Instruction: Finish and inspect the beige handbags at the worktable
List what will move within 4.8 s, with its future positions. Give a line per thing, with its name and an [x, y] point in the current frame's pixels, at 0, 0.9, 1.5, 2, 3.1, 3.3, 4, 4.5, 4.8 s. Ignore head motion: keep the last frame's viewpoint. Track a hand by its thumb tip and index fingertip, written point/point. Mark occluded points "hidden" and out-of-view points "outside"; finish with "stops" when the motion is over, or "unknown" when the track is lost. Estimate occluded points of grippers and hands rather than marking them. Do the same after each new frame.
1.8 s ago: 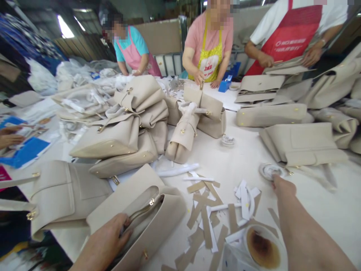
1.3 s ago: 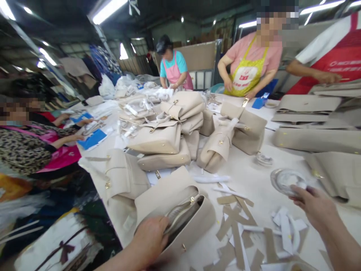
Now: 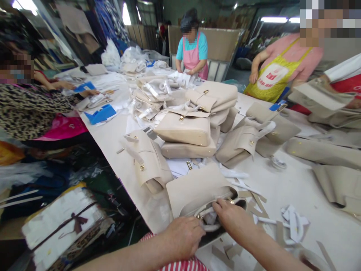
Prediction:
beige handbag with gold clasp: [203, 203] [204, 205] [204, 209] [228, 204] [205, 208] [206, 208] [212, 207] [207, 204] [208, 210]
left hand: [200, 240]/[204, 238] [202, 222]/[206, 208] [231, 200]/[234, 199] [243, 205]/[237, 202] [189, 223]/[190, 225] [182, 212]/[180, 216] [183, 207]/[182, 197] unknown
right hand: [222, 213]/[216, 210] [244, 227]/[230, 208] [243, 203]/[233, 194] [238, 203]/[236, 197] [243, 202]/[234, 199] [242, 202]/[236, 194] [218, 212]/[218, 210] [231, 222]/[216, 216] [229, 212]/[221, 205]

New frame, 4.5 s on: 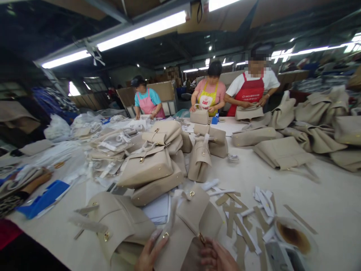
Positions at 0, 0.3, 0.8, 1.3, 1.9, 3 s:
beige handbag with gold clasp: [189, 233] [189, 240] [185, 239] [188, 242] [189, 242] [197, 229]
right hand: [212, 238]/[203, 241] [204, 227]/[200, 225] [199, 227]/[198, 225] [199, 230]/[198, 231] [199, 234]/[197, 235] [202, 232]/[200, 239]

